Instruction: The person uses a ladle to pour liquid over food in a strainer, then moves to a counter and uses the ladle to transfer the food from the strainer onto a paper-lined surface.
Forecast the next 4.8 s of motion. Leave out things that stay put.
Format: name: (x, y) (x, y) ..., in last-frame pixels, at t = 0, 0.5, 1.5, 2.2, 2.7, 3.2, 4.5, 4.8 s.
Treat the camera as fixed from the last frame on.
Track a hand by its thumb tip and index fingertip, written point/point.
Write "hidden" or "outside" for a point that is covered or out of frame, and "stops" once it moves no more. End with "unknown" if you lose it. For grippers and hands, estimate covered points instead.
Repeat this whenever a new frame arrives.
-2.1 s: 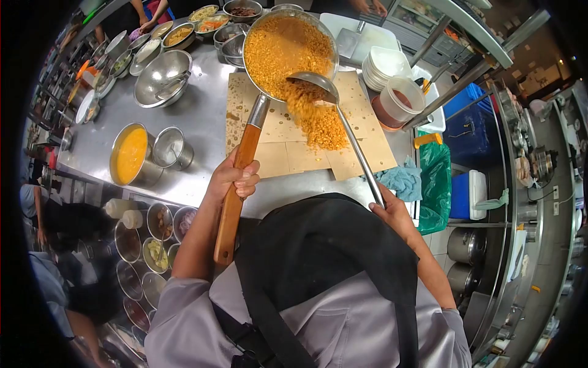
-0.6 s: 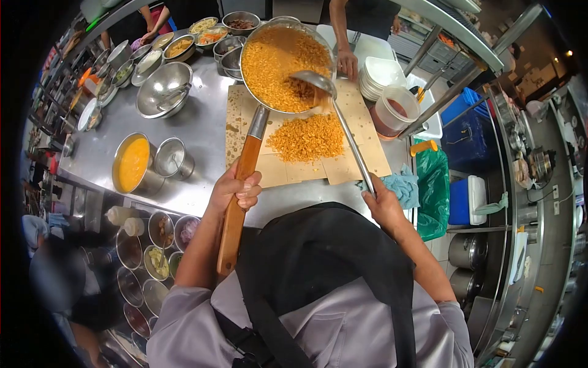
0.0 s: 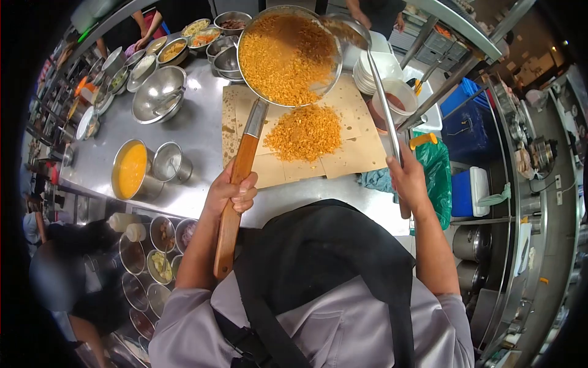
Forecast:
wire mesh strainer with wooden handle: (275, 85) (273, 83) (245, 82) (270, 87) (283, 91) (259, 83) (232, 95) (244, 90)
long-handled steel ladle: (378, 81) (345, 114) (367, 133) (395, 111) (355, 113) (386, 132) (379, 105) (370, 82)
golden fried crumbs: (288, 60) (285, 59) (257, 56) (283, 64) (297, 69) (273, 57) (245, 68) (264, 68)
left hand: (245, 187)/(251, 151) (253, 174)/(257, 142) (229, 181)/(233, 145) (241, 191)/(246, 154) (253, 194)/(260, 154) (235, 189)/(238, 149) (219, 210)/(218, 169) (223, 205)/(225, 164)
right hand: (389, 158)/(393, 140) (376, 183)/(380, 161) (386, 204)/(390, 186) (400, 194)/(403, 175) (384, 183)/(387, 162) (397, 205)/(397, 189) (391, 186)/(391, 165) (374, 158)/(375, 141)

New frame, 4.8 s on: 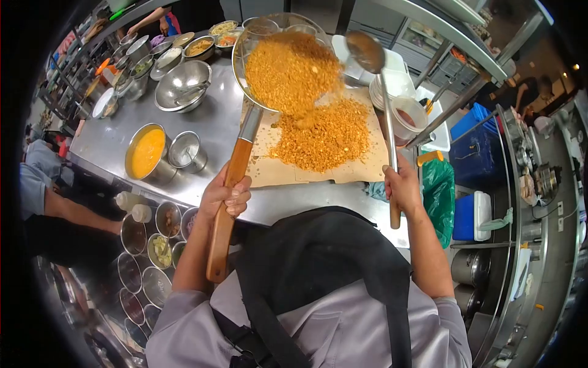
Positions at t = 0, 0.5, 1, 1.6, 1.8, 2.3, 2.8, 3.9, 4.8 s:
wire mesh strainer with wooden handle: (272, 88) (261, 91) (243, 91) (238, 94) (237, 92) (239, 95) (231, 85) (231, 86) (249, 97)
long-handled steel ladle: (385, 96) (346, 81) (318, 109) (322, 121) (324, 109) (328, 122) (323, 128) (325, 136) (331, 119)
golden fried crumbs: (292, 72) (281, 74) (258, 77) (249, 80) (250, 76) (251, 81) (245, 71) (245, 70) (274, 110)
left hand: (238, 191)/(245, 154) (234, 193)/(240, 157) (232, 181)/(235, 152) (232, 186)/(234, 156) (233, 186)/(234, 155) (233, 190)/(234, 157) (226, 183)/(225, 152) (223, 185)/(223, 149) (239, 193)/(241, 161)
right hand: (383, 166)/(384, 151) (369, 157)/(373, 134) (354, 187)/(352, 166) (381, 183)/(378, 156) (378, 180)/(377, 152) (387, 183)/(383, 157) (364, 192)/(365, 171) (369, 206)/(370, 185) (366, 190)/(366, 170)

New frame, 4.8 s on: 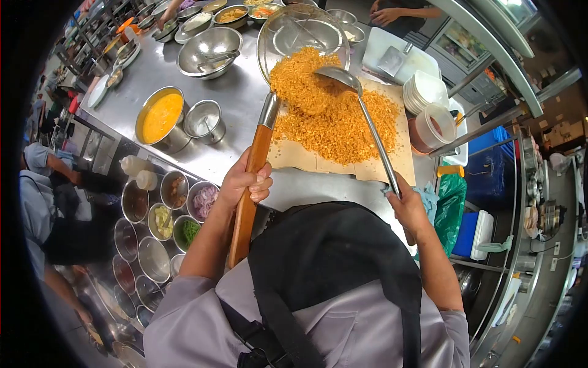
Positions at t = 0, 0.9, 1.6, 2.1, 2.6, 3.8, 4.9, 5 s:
wire mesh strainer with wooden handle: (288, 75) (313, 75) (280, 116) (254, 123) (229, 117) (293, 186) (315, 135) (305, 136)
long-handled steel ladle: (367, 114) (379, 102) (405, 131) (378, 131) (358, 110) (383, 137) (404, 142) (415, 141)
golden fried crumbs: (311, 94) (351, 128) (358, 134) (353, 133) (339, 127) (362, 137) (358, 132) (352, 130)
left hand: (260, 178)/(266, 143) (292, 209)/(281, 156) (304, 267)/(277, 223) (284, 268)/(257, 222) (261, 264)/(237, 214) (335, 305)/(303, 270) (325, 277)/(302, 237) (321, 277)/(298, 239)
right hand: (390, 194)/(392, 173) (406, 175)/(410, 153) (434, 203)/(434, 183) (416, 188)/(416, 166) (395, 165)/(394, 144) (429, 179)/(424, 160) (439, 189)/(439, 169) (446, 193)/(447, 175)

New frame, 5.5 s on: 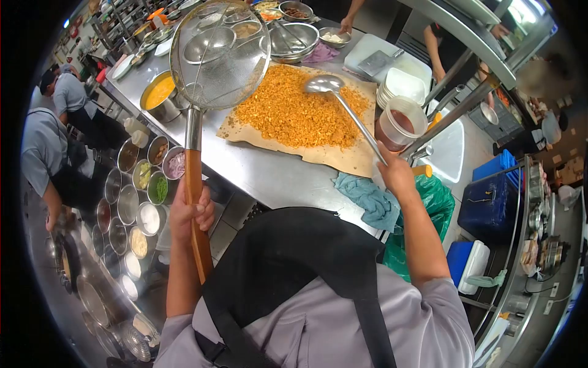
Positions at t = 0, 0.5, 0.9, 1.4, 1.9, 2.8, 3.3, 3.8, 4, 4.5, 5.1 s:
wire mesh strainer with wooden handle: (209, 83) (211, 85) (212, 89) (216, 86) (182, 91) (160, 101) (165, 101) (190, 87) (198, 86) stops
long-handled steel ladle: (349, 109) (368, 127) (379, 159) (365, 162) (290, 129) (291, 119) (338, 124) (301, 124) (333, 136) (362, 159) (359, 125)
left hand: (201, 204)/(194, 160) (203, 203)/(199, 165) (204, 208)/(201, 172) (206, 205)/(201, 162) (187, 212)/(180, 165) (176, 221)/(168, 181) (178, 218)/(171, 177) (190, 204)/(185, 163) (193, 203)/(189, 162) (198, 203)/(195, 162) (197, 207)/(192, 163)
right hand: (380, 163)/(380, 141) (383, 188)/(388, 170) (406, 229)/(409, 206) (389, 234)/(393, 213) (322, 188)/(321, 169) (346, 165)/(340, 144) (385, 183)/(383, 160) (353, 174)/(349, 153) (382, 188)/(378, 168) (403, 217)/(404, 197) (386, 184)/(389, 164)

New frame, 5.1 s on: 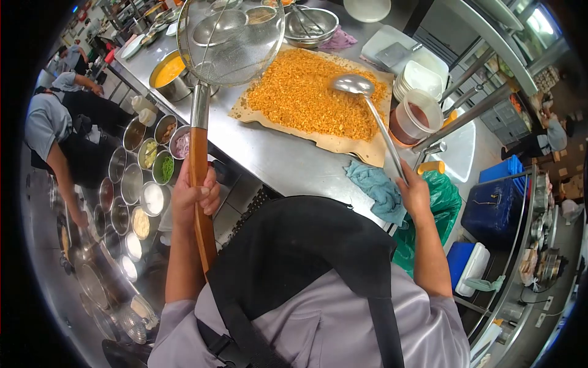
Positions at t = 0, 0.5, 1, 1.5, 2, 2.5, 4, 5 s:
wire mesh strainer with wooden handle: (218, 62) (246, 59) (247, 62) (241, 76) (263, 89) (214, 92) (178, 125) (176, 120)
long-handled steel ladle: (376, 115) (388, 120) (363, 116) (394, 146) (383, 164) (361, 138) (389, 163) (333, 112)
golden fried crumbs: (315, 95) (325, 98) (330, 99) (340, 105) (355, 114) (341, 112) (300, 122) (324, 111)
left hand: (206, 189)/(202, 143) (226, 181)/(225, 138) (229, 195)/(225, 148) (234, 206)/(224, 160) (250, 227)/(242, 179) (226, 228)/(211, 182) (185, 251)/(180, 208) (205, 256)/(188, 208)
right hand: (399, 177)/(403, 157) (395, 190)/(401, 172) (382, 178)/(382, 160) (413, 218)/(416, 198) (407, 235)/(409, 215) (389, 212)/(391, 191) (391, 222)/(398, 203) (363, 176)/(364, 154)

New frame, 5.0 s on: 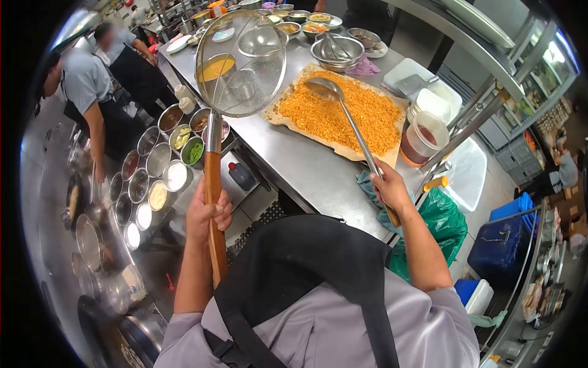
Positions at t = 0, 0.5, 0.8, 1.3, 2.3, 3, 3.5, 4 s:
wire mesh strainer with wooden handle: (229, 91) (230, 89) (230, 89) (270, 84) (307, 99) (275, 106) (288, 95) (268, 104)
long-handled steel ladle: (350, 119) (355, 97) (392, 117) (396, 150) (402, 177) (397, 169) (412, 140) (407, 143)
golden fried crumbs: (342, 114) (340, 114) (343, 111) (350, 111) (363, 120) (347, 120) stops
left hand: (220, 206)/(216, 166) (228, 210)/(218, 170) (229, 205)/(221, 170) (247, 193)/(244, 154) (278, 200)/(275, 162) (244, 217)/(247, 177) (251, 189)/(262, 152) (244, 190)/(251, 159)
right hand: (371, 175)/(373, 158) (379, 144)/(379, 127) (410, 170)/(412, 153) (427, 208)/(428, 188) (419, 241)/(421, 222) (411, 241)/(415, 223) (390, 206)/(404, 187) (385, 209)/(396, 191)

